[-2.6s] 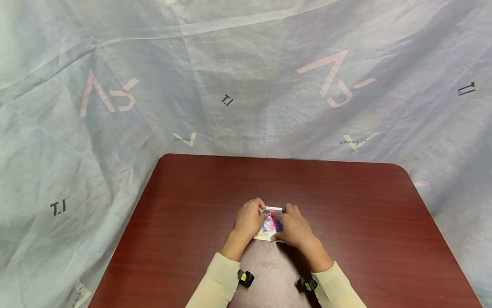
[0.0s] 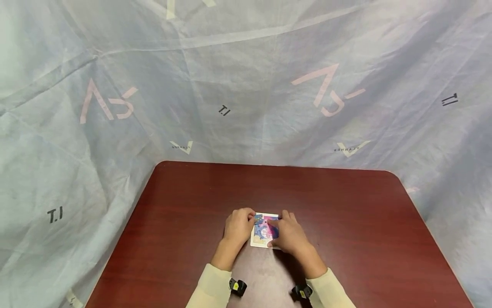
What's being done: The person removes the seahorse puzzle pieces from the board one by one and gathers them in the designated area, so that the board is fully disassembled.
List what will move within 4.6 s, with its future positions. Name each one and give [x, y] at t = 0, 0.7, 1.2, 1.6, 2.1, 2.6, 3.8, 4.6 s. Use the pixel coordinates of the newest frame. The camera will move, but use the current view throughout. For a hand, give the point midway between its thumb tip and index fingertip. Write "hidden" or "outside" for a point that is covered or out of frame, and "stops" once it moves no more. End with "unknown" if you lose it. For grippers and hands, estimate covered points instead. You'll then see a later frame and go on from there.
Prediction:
blue and green puzzle piece: [257, 218] [249, 217] [238, 217] [227, 216] [219, 216] stops
left hand: [257, 216] [249, 213] [238, 213] [226, 212] [219, 212] [218, 213] [219, 222] [219, 223]

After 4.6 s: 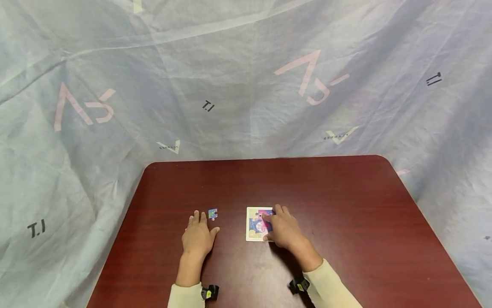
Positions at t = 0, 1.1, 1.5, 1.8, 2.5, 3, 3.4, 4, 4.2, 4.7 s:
left hand: [212, 221] [218, 215] [239, 217] [252, 219] [261, 222] [262, 217] stops

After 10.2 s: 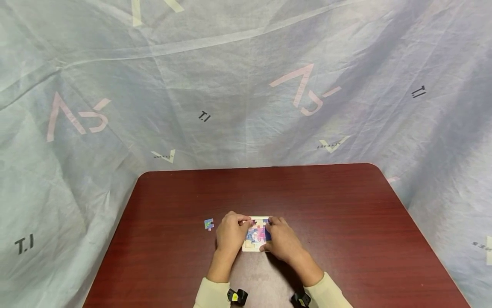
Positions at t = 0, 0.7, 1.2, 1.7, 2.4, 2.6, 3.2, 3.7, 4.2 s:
pink seahorse head puzzle piece: [251, 222] [246, 224] [238, 224] [230, 222] [221, 222] stops
left hand: [254, 220] [246, 220] [238, 220] [230, 220] [221, 219] [219, 220] stops

